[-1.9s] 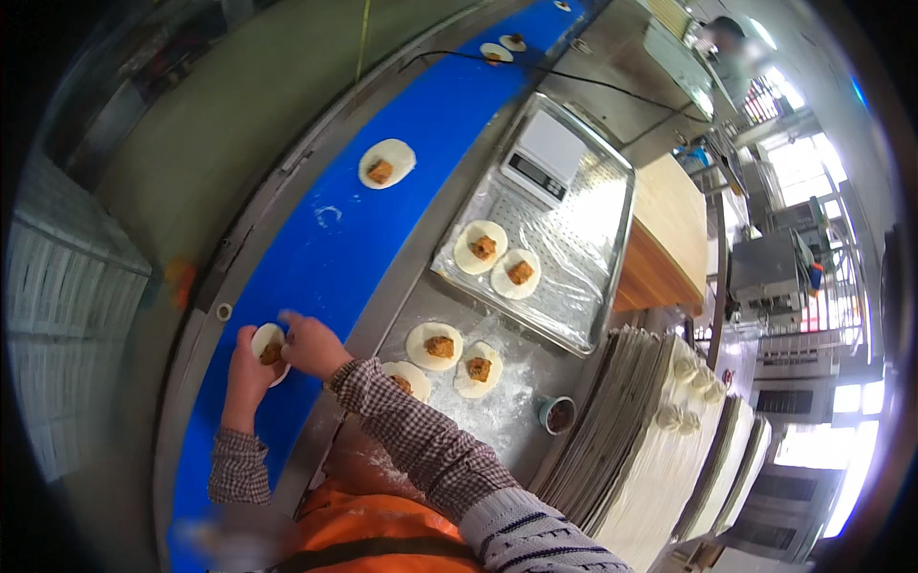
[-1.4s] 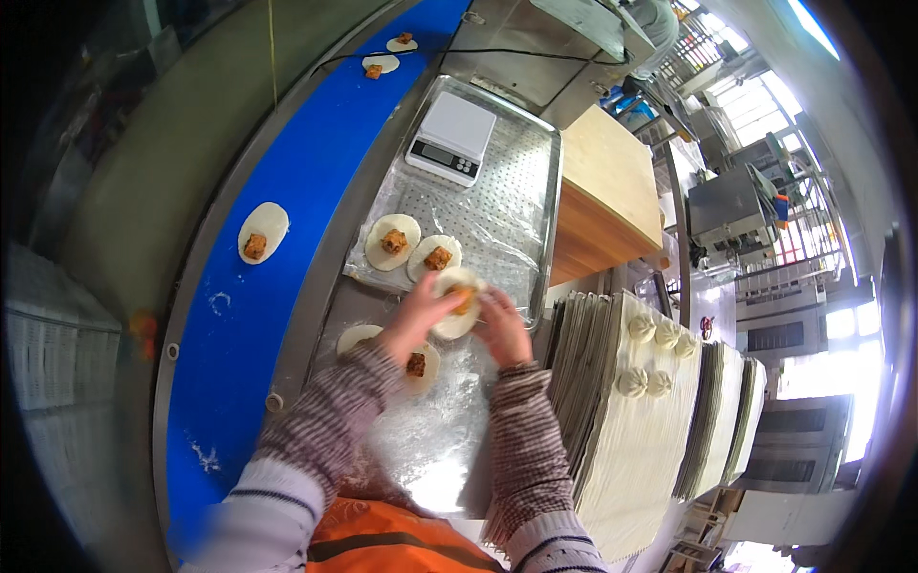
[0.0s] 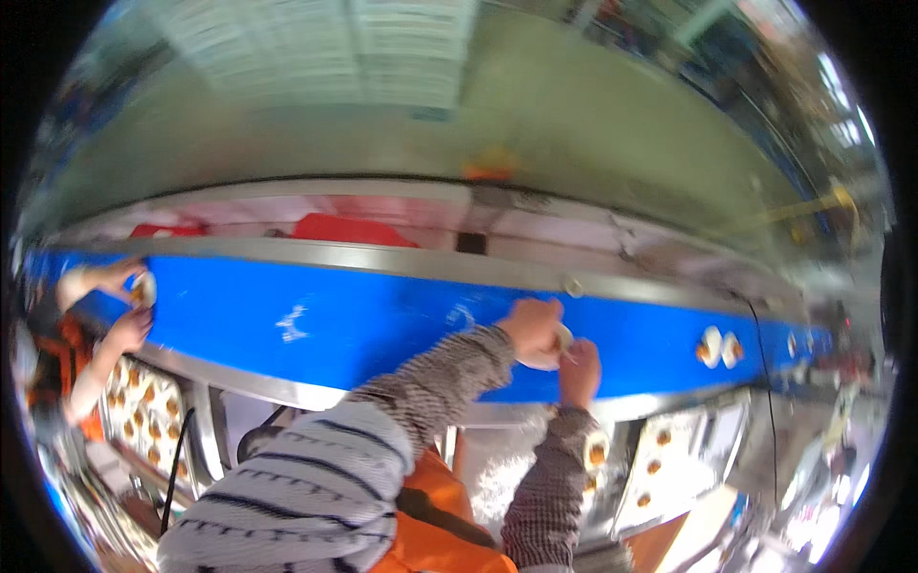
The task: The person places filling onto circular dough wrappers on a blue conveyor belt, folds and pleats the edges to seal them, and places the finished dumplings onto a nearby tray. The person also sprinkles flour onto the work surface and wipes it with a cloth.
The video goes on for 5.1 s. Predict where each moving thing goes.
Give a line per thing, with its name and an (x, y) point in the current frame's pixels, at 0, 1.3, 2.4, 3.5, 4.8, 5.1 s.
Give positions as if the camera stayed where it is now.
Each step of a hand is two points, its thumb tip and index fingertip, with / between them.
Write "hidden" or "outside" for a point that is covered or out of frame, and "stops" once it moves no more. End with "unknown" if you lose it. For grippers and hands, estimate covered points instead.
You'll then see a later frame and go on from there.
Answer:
filled dough wrapper / pleated dumpling: (545, 348) outside outside outside stops
left hand: (556, 341)/(547, 325) (543, 531)/(548, 519) (562, 534)/(563, 523) (543, 522)/(546, 517) (543, 523)/(545, 521) (549, 525)/(552, 523)
right hand: (564, 350)/(575, 340) (553, 541)/(565, 533) (560, 544)/(563, 542) (541, 528)/(547, 527) (542, 532)/(554, 531) (543, 533)/(551, 533)

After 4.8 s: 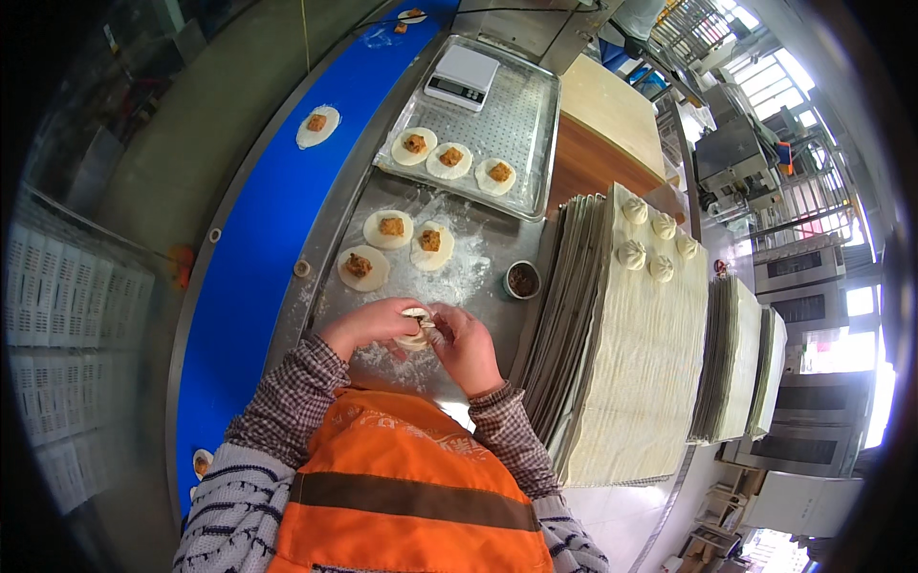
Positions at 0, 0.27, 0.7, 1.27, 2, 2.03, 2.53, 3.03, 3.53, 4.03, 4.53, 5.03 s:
filled dough wrapper / pleated dumpling: (415, 328) (420, 322) (430, 311) (423, 325) (419, 331) (422, 332) (415, 328) (414, 341) (447, 308) (455, 304) (464, 302) (458, 310)
left hand: (420, 326)/(432, 319) (423, 319)/(436, 311) (421, 289)/(440, 291) (425, 284)/(440, 311) (431, 296)/(442, 307) (431, 296)/(442, 308) (424, 285)/(436, 314) (423, 300)/(435, 330) (445, 280)/(458, 299) (448, 272)/(465, 293) (459, 268)/(472, 292) (455, 276)/(466, 300)
right hand: (430, 331)/(434, 315) (436, 328)/(442, 317) (442, 319)/(445, 313) (439, 331)/(443, 316) (438, 340)/(442, 328) (439, 341)/(443, 328) (433, 348)/(431, 324) (433, 353)/(429, 330) (505, 291)/(513, 284) (523, 285)/(527, 283) (530, 284)/(531, 284) (524, 291)/(527, 292)

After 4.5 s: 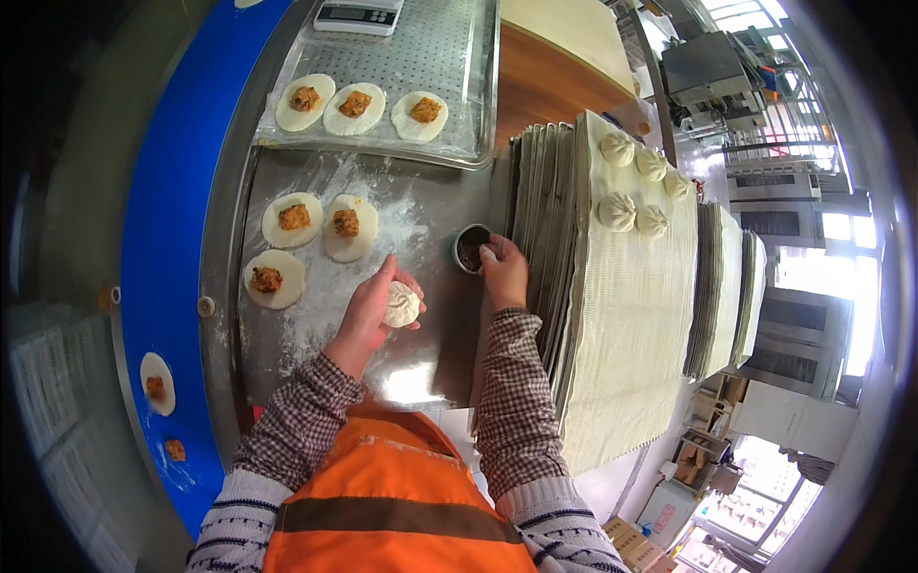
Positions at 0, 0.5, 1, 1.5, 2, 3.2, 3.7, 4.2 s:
filled dough wrapper / pleated dumpling: (400, 304) (395, 312) (439, 314) (472, 359) (633, 321) (685, 263) stops
round dough wrapper with orange filling: hidden (231, 28) (231, 28) (231, 28) (231, 28) (172, 310) (177, 384) (261, 367)
left hand: (386, 257)/(408, 286) (383, 267)/(403, 295) (441, 254)/(453, 297) (479, 288)/(485, 329) (593, 261)/(598, 273) (165, 319)/(154, 327) (176, 393)/(162, 385) (256, 382)/(256, 343)
right hand: (482, 247)/(483, 245) (476, 257)/(479, 256) (468, 329)/(471, 310) (488, 387)/(500, 366) (617, 329)/(646, 290) (601, 232)/(611, 192) (330, 334)/(318, 304) (344, 359)/(337, 335)

